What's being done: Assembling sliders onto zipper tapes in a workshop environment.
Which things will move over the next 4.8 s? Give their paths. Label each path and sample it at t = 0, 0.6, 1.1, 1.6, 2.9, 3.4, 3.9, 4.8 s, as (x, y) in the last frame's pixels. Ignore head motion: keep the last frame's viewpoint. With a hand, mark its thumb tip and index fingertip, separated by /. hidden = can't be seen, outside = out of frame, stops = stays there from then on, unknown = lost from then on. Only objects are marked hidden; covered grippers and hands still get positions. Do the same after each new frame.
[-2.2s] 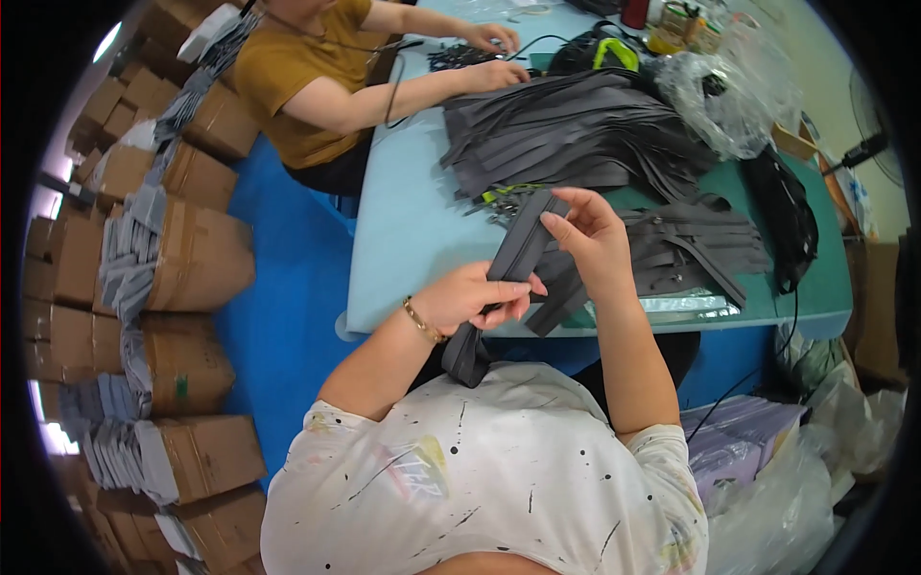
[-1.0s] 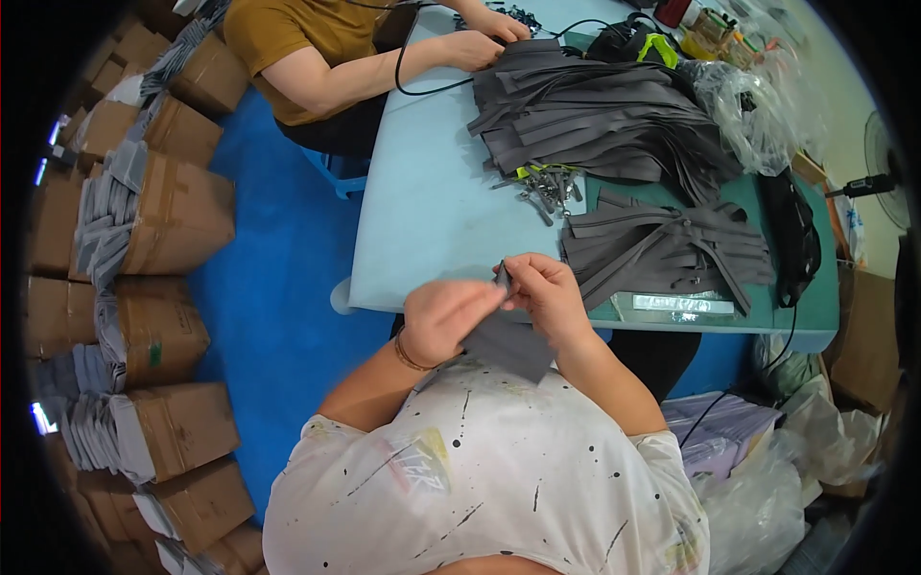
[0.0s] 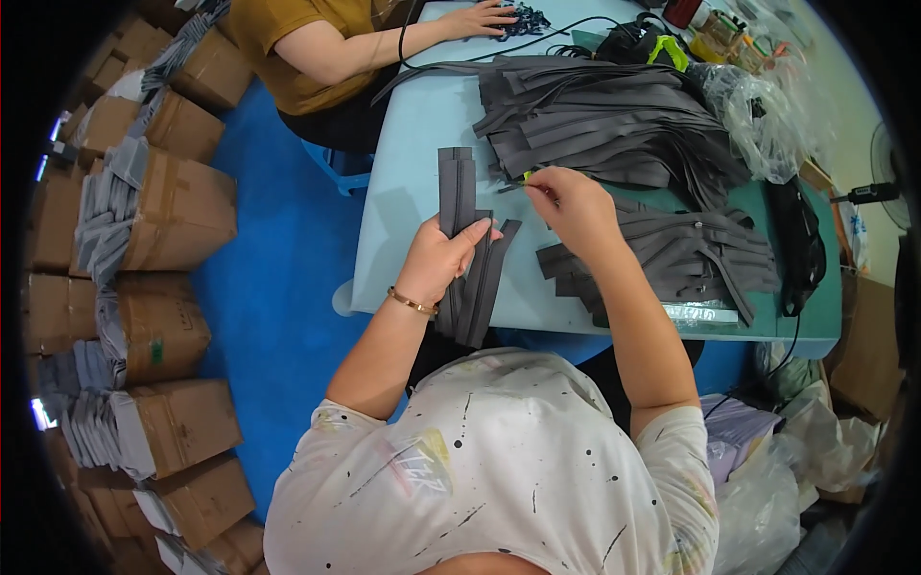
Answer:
bunch of grey zipper tapes: (456, 213) (475, 214) (472, 212) (447, 209) (475, 225) (486, 226) (496, 232) (505, 244)
grey zipper tape: (482, 287) (497, 297) (503, 292) (511, 291) (505, 304) stops
metal zipper slider: (518, 184) (518, 222) (516, 223) (486, 194) (516, 240) (525, 240) (525, 243) (529, 254)
left hand: (486, 220)/(492, 227) (507, 234)/(513, 238) (506, 229)/(510, 233) (474, 205)/(482, 182) (505, 249)/(499, 244) (519, 252)/(509, 252) (522, 263)/(513, 261) (528, 276)/(524, 271)
right hand: (538, 197)/(540, 192) (532, 218)/(520, 211) (525, 216)/(519, 199) (564, 208)/(571, 192) (527, 256)/(526, 226) (531, 255)/(524, 230) (530, 259)/(524, 236) (535, 264)/(538, 255)

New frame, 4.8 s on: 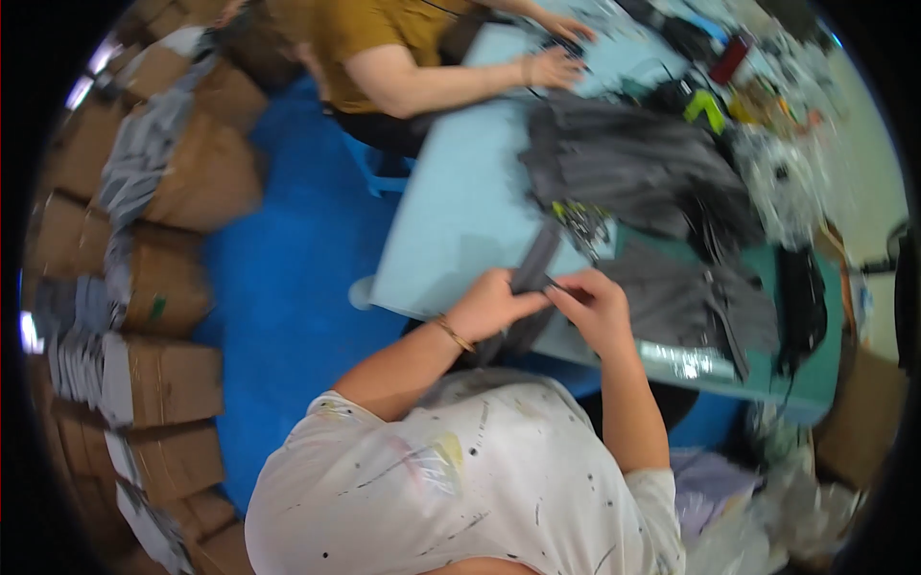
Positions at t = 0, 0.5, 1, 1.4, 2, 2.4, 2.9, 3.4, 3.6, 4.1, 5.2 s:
bunch of grey zipper tapes: (530, 270) (601, 310) (635, 335) (657, 353) (620, 286) (565, 304) (495, 311) (524, 378) (497, 251) (519, 249) (514, 239)
grey zipper tape: (524, 331) (591, 343) (654, 354) (695, 360) (696, 307) (696, 307) (696, 307) hidden hidden hidden hidden
grey zipper tape: hidden hidden hidden hidden hidden hidden (538, 341) (550, 332) (509, 317) (526, 315) (528, 313)
metal zipper slider: hidden hidden hidden hidden hidden hidden hidden hidden hidden (577, 261) (557, 260)
left hand: (545, 304)/(542, 299) (611, 354)/(607, 326) (631, 413)/(628, 389) (645, 374)/(638, 355) (633, 324)/(630, 320) (562, 321)/(572, 337) (519, 330)/(528, 300) (534, 345)/(544, 336) (517, 252)/(523, 253) (550, 270)/(548, 266) (549, 265)/(546, 254)
right hand: (554, 294)/(558, 286) (621, 339)/(621, 339) (679, 389)/(671, 391) (716, 355)/(714, 350) (631, 283)/(654, 258) (581, 299)/(595, 285) (561, 327)/(570, 310) (566, 302)/(556, 297) (599, 256)/(596, 247) (589, 260)/(580, 246) (570, 264)/(570, 248)

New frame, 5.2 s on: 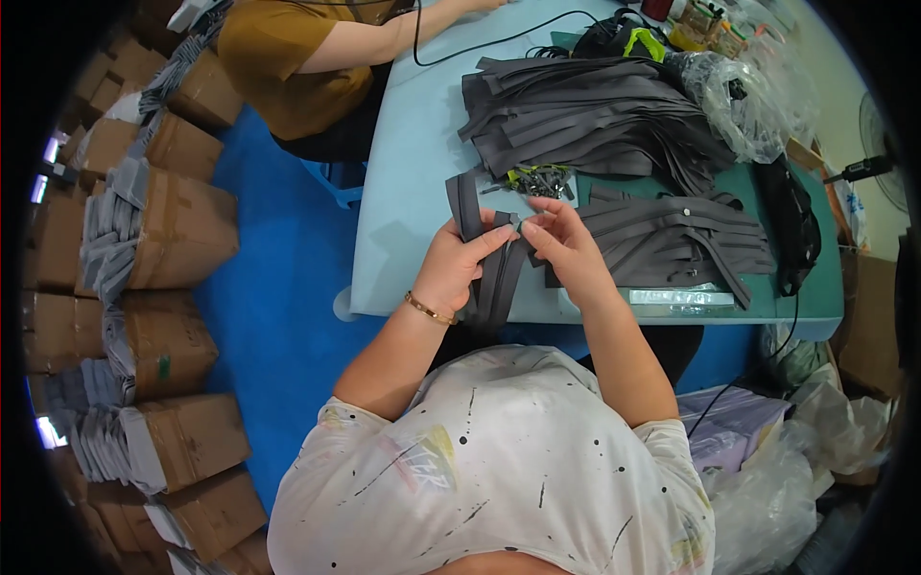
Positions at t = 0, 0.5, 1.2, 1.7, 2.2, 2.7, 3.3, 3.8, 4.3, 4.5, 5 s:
bunch of grey zipper tapes: (466, 216) (453, 201) (462, 207) (466, 216) (468, 230) (474, 229) (489, 241) (496, 249) (501, 261) stops
grey zipper tape: (499, 285) (499, 276) (508, 286) (506, 295) (508, 301) (511, 298) (516, 295) (510, 302) stops
metal zipper slider: (515, 224) (499, 197) (503, 211) (508, 224) (509, 239) (514, 236) (519, 234) (517, 238) (518, 257) stops
left hand: (507, 232)/(503, 222) (489, 205)/(491, 185) (498, 220)/(503, 204) (501, 233)/(500, 214) (501, 248)/(494, 241) (504, 246)/(499, 240) (516, 252)/(512, 256) (520, 259)/(519, 259) (519, 274)/(520, 268) stops
right hand: (529, 225)/(526, 209) (514, 208)/(514, 198) (518, 224)/(533, 215) (518, 238)/(512, 215) (519, 249)/(511, 231) (524, 246)/(516, 229) (525, 244)/(518, 225) (525, 250)/(522, 237) (530, 263)/(529, 253) stops

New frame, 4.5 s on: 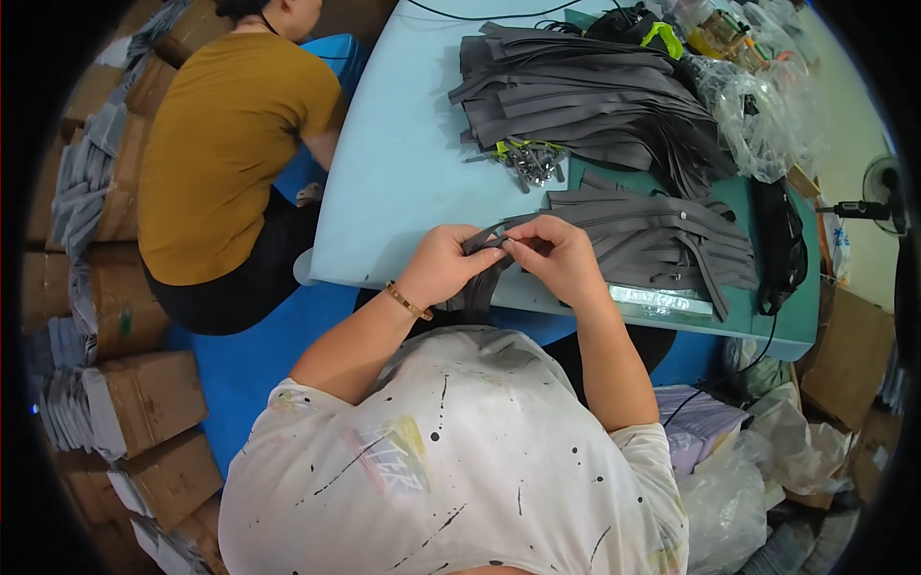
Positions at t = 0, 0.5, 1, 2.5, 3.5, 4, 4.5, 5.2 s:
bunch of grey zipper tapes: (479, 241) (473, 237) (474, 231) (482, 286) (455, 258) (478, 259) (468, 266) (492, 263)
grey zipper tape: (481, 292) (483, 287) (488, 289) (658, 179) stops
metal zipper slider: hidden hidden hidden hidden (519, 173) (533, 189) (523, 196) (531, 207)
left hand: (497, 252)/(497, 250) (496, 249)/(497, 246) (503, 255)/(500, 226) (463, 278)/(479, 268) (483, 198)/(490, 196) (515, 198)/(515, 192) (513, 209)/(510, 204) (516, 217)/(519, 209)
right hand: (511, 248)/(511, 237) (511, 244)/(511, 233) (518, 245)/(522, 236) (494, 269)/(493, 268) (527, 181)/(531, 174) (547, 190)/(535, 179) (541, 206)/(536, 194) (541, 211)/(536, 199)

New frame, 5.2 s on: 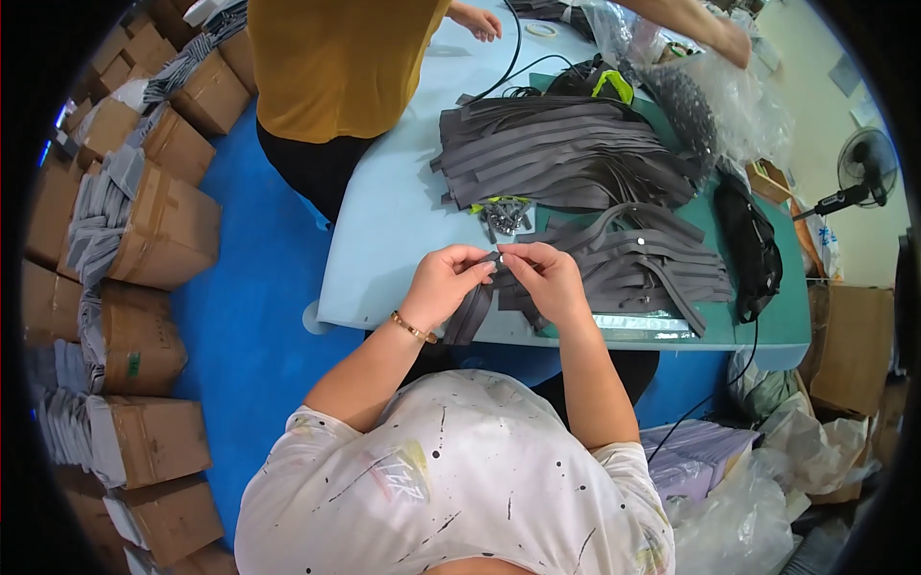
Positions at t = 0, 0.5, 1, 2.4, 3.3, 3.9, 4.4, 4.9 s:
bunch of grey zipper tapes: (471, 309) (468, 310) (453, 312) (453, 321) (464, 322) (471, 325) stops
metal zipper slider: (501, 257) (488, 252) (454, 241) (468, 260) (477, 266) (481, 272) stops
left hand: (488, 267)/(491, 261) (478, 263)/(480, 237) (447, 252)/(448, 233) (463, 267)/(470, 254) (469, 276)/(474, 279) (478, 291)/(483, 293) (482, 293)/(483, 300) (481, 293)/(472, 309)
right hand: (508, 260)/(504, 250) (488, 267)/(488, 243) (467, 261)/(467, 253) (473, 273)/(477, 268) (483, 280)/(479, 259) (488, 281)/(482, 264) (489, 284)/(483, 264) (490, 286)/(484, 272)

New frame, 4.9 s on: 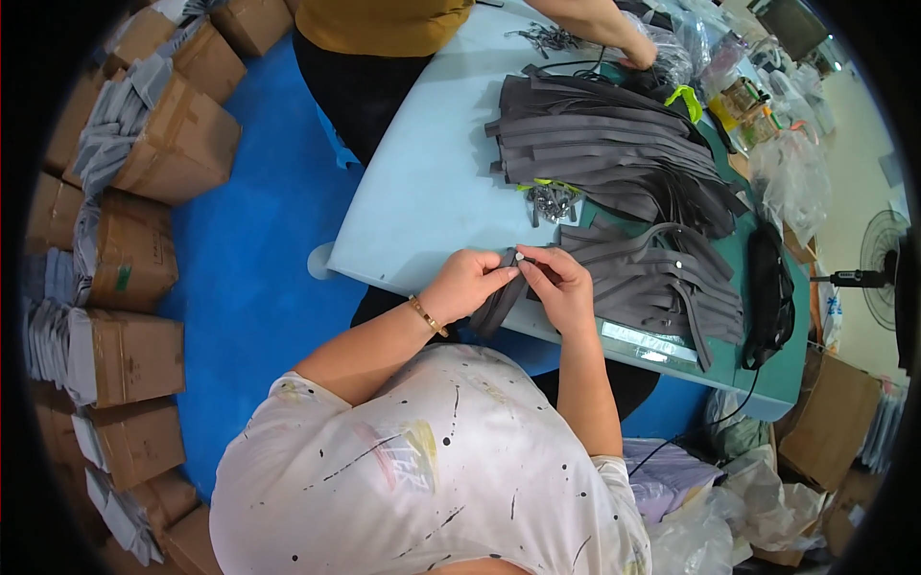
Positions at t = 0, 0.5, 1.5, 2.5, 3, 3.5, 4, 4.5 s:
bunch of grey zipper tapes: (498, 305) (488, 313) (535, 335) hidden hidden hidden hidden hidden
grey zipper tape: hidden hidden hidden hidden hidden (609, 124) (574, 146) (456, 294)
left hand: (512, 271)/(497, 285) (510, 275)/(503, 283) (566, 317)/(569, 303) (516, 192)/(526, 180) (517, 168)/(517, 165) (534, 168)/(531, 164) (488, 120)/(496, 113) (484, 221)/(504, 199)
right hand: (524, 267)/(521, 251) (517, 272)/(518, 256) (578, 316)/(577, 311) (606, 229)/(607, 226) (593, 186)/(592, 181) (604, 121)/(598, 116) (596, 161)/(598, 147) (528, 309)/(537, 266)

